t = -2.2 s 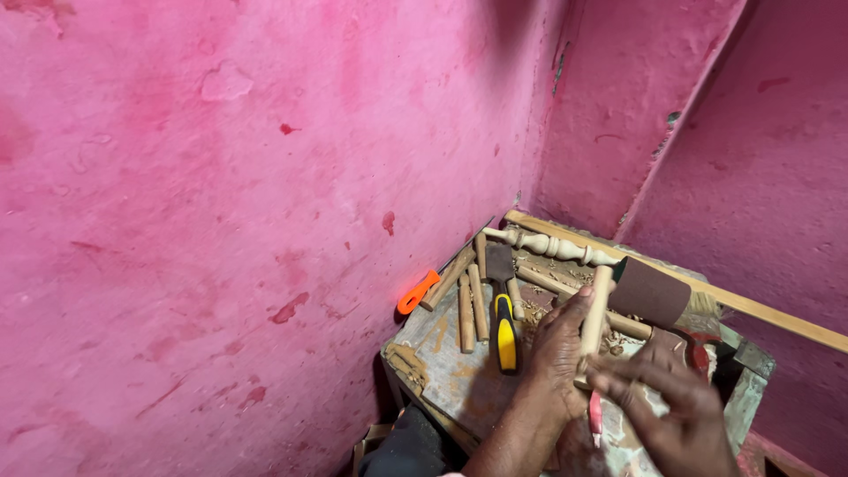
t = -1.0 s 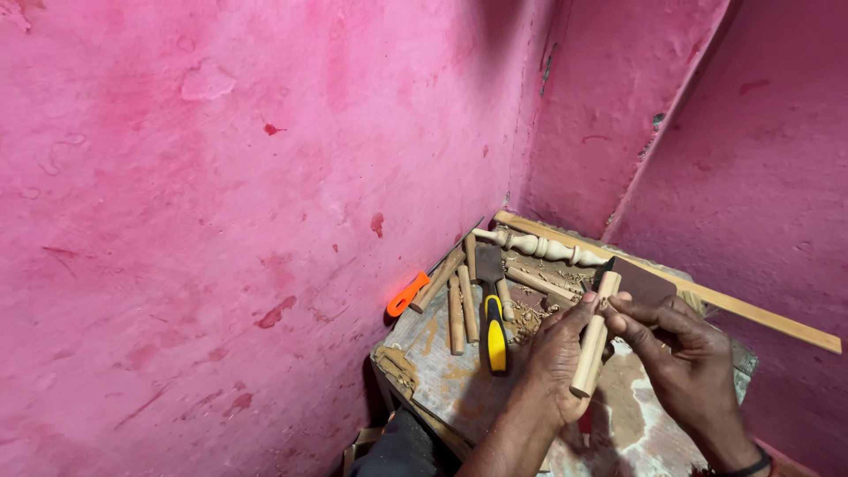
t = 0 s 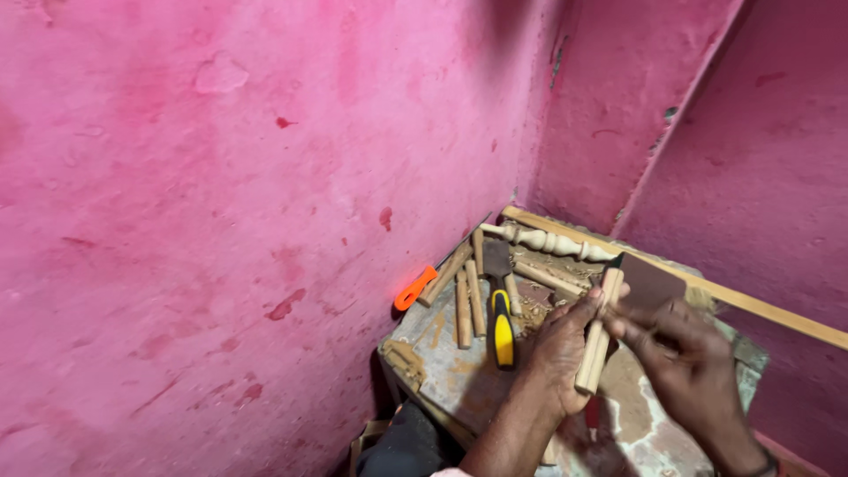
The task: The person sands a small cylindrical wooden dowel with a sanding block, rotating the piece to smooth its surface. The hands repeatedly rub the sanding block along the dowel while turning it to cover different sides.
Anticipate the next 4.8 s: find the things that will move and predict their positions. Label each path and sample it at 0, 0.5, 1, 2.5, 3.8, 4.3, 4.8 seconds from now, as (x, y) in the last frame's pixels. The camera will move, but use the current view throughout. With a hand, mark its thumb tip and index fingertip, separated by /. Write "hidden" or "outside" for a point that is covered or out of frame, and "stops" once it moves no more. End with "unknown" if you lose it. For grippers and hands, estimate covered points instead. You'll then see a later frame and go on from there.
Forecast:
short pale wooden dowel: (599, 331) (599, 335) (593, 334) (599, 334) (595, 336) (587, 330) (528, 306)
small folded brown sandpaper: (610, 313) (611, 301) (603, 321) (608, 304) (603, 306) (592, 331) (656, 336)
left hand: (593, 287)/(622, 288) (591, 296)/(611, 304) (587, 291)/(616, 292) (593, 295)/(608, 281) (588, 288)/(601, 277) (574, 286)/(589, 282) (504, 285)/(522, 286)
right hand: (613, 333)/(616, 317) (624, 330)/(621, 311) (611, 345)/(613, 330) (621, 334)/(619, 314) (616, 333)/(616, 313) (604, 351)/(599, 332) (676, 334)/(660, 330)

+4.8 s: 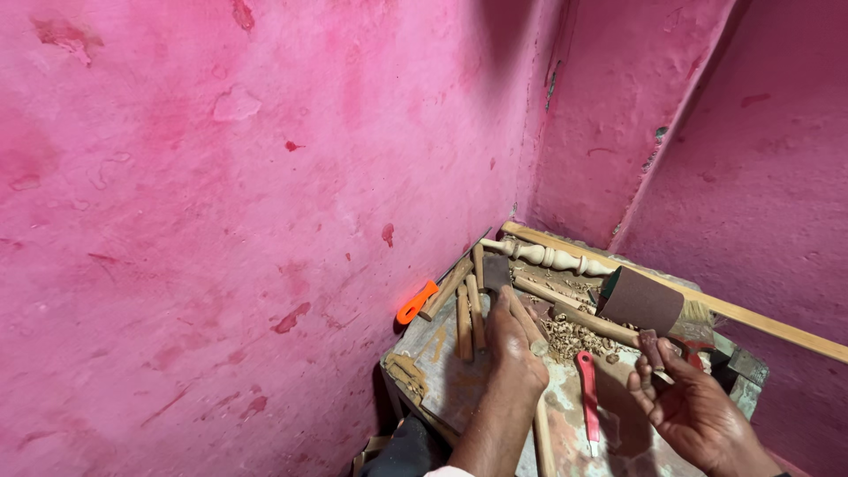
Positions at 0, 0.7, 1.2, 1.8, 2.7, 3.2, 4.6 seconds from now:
short pale wooden dowel: (525, 321) (522, 316) (501, 303) (518, 313) (576, 319) (619, 350) (599, 329)
small folded brown sandpaper: (651, 350) (629, 355) (642, 354) (622, 360) (641, 361) (627, 313) (598, 366)
left hand: (501, 300)/(519, 302) (497, 298)/(514, 300) (474, 286)/(489, 287) (493, 291)/(508, 298) (567, 286)/(582, 292) (610, 314)/(629, 319) (586, 298)/(613, 297)
right hand: (670, 348)/(655, 344) (645, 353)/(625, 349) (660, 350)/(637, 344) (642, 359)/(626, 358) (651, 359)/(635, 354) (638, 337)/(637, 316) (612, 375)/(611, 350)

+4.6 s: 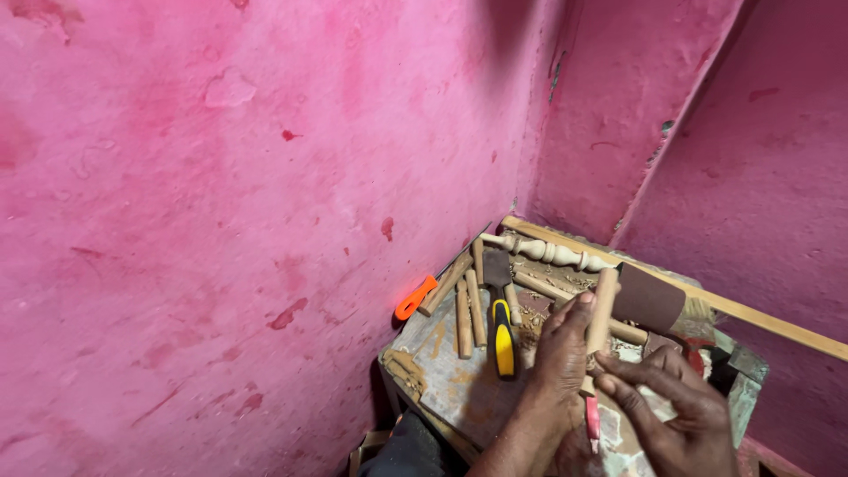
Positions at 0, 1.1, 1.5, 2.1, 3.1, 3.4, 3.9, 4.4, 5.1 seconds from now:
short pale wooden dowel: (599, 326) (596, 341) (595, 339) (601, 336) (601, 339) stops
small folded brown sandpaper: (598, 364) (607, 330) (605, 327) (605, 358) (614, 322) (619, 314) (626, 304) (619, 321) (614, 312)
left hand: (586, 294)/(613, 292) (592, 298)/(617, 298) (587, 296)/(611, 298) (592, 300)/(620, 307) (591, 301)/(618, 308) (600, 304)/(619, 303) (608, 303)/(626, 310) (598, 299)/(617, 314) (602, 299)/(620, 286)
right hand: (613, 374)/(612, 347) (615, 352)/(614, 341) (612, 353)/(611, 337) (614, 378)/(610, 363) (621, 343)/(618, 327) (632, 346)/(632, 327) (633, 332)/(634, 308) (628, 343)/(627, 326) (622, 347)/(623, 326)

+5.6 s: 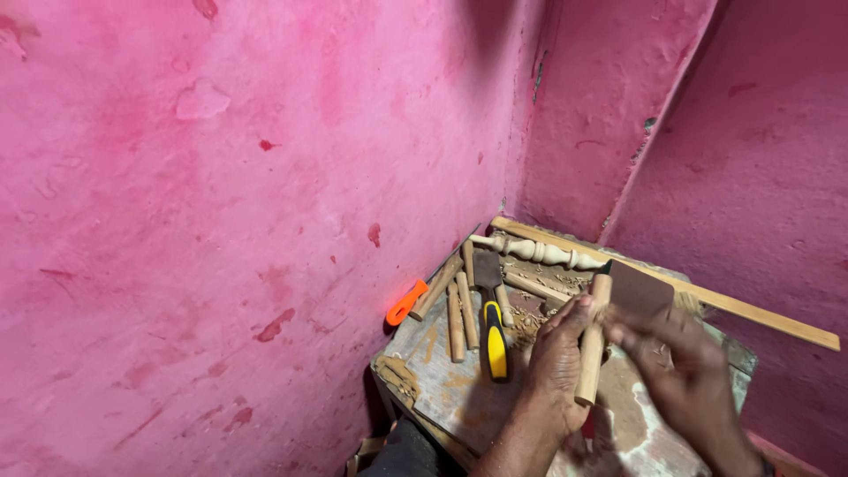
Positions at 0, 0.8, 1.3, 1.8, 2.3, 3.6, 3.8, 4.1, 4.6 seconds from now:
short pale wooden dowel: (594, 339) (611, 349) (612, 343) (600, 344) (612, 351) (705, 350) (692, 360) (682, 354) (704, 364)
small folded brown sandpaper: (604, 319) (626, 298) (648, 303) (677, 331) (657, 336) (594, 325) (601, 334) (625, 346) (648, 352)
left hand: (585, 294)/(599, 285) (606, 305)/(624, 292) (604, 300)/(622, 314) (589, 300)/(613, 324) (608, 316)/(618, 294) (606, 297)/(594, 313) (628, 313)/(608, 320) (647, 329)/(637, 337) (666, 361)/(656, 347)
right hand: (611, 345)/(613, 329) (641, 327)/(639, 306) (669, 312)/(662, 299) (697, 330)/(665, 324) (681, 337)/(662, 334) (730, 333)/(699, 317) (704, 333)/(671, 316) (656, 346)/(649, 348) (674, 343)/(665, 357)

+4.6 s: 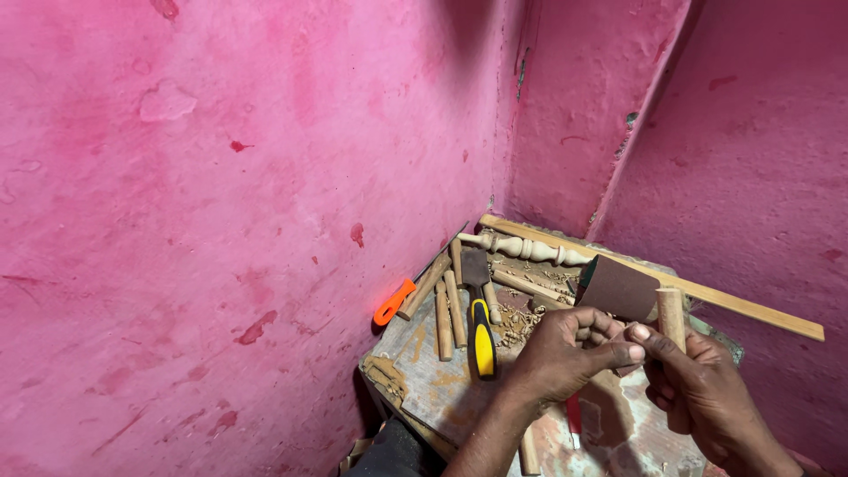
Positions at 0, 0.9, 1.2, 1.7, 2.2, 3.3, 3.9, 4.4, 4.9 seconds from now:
short pale wooden dowel: (674, 351) (660, 372) (633, 342) (639, 321) (607, 328) (585, 349) (584, 380) (578, 376) (604, 414)
small folded brown sandpaper: (620, 342) (598, 320) (580, 332) (599, 314) (581, 309) (570, 321) hidden hidden hidden
left hand: (636, 350)/(628, 336) (602, 319)/(603, 307) (581, 322)/(590, 307) (573, 320)/(602, 292) (589, 300)/(595, 294) (557, 308)/(574, 289) (525, 280)/(536, 334) (522, 284)/(532, 328) (549, 276)/(535, 354)
right hand: (645, 332)/(638, 346) (631, 332)/(638, 353) (647, 346)/(629, 326) (647, 335)/(641, 308) (603, 353)/(609, 328) (588, 359)/(595, 380) (577, 416)/(581, 423) (576, 415)/(573, 411) (588, 444)/(587, 436)

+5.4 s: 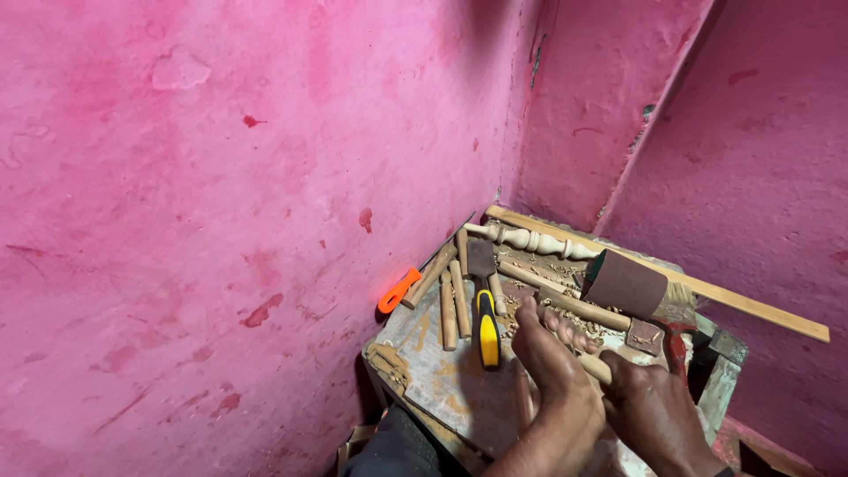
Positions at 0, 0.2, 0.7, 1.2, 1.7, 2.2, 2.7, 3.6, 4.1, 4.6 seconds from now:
short pale wooden dowel: (590, 364) (596, 377) (612, 385) (607, 382) (614, 373) (601, 330) (621, 323) (590, 350) (612, 366) (600, 346)
small folded brown sandpaper: hidden hidden hidden hidden (577, 333) (585, 305) (597, 336) (693, 346) (650, 308) (620, 326)
left hand: (520, 300)/(549, 327) (538, 281)/(554, 328) (554, 256)/(559, 327) (548, 270)/(564, 324) (537, 260)/(573, 308) (568, 295)/(582, 296) (609, 298)/(599, 276) (600, 288)/(612, 299) (617, 313)/(634, 297) (595, 307)/(608, 279)
right hand: (604, 390)/(602, 369) (590, 414)/(584, 408) (607, 444)/(594, 425) (602, 420)/(603, 415) (617, 438)/(596, 407) (642, 358)/(635, 350) (633, 356)/(636, 337) (710, 325)/(692, 321) (655, 342)/(649, 316) (634, 363)/(616, 330)

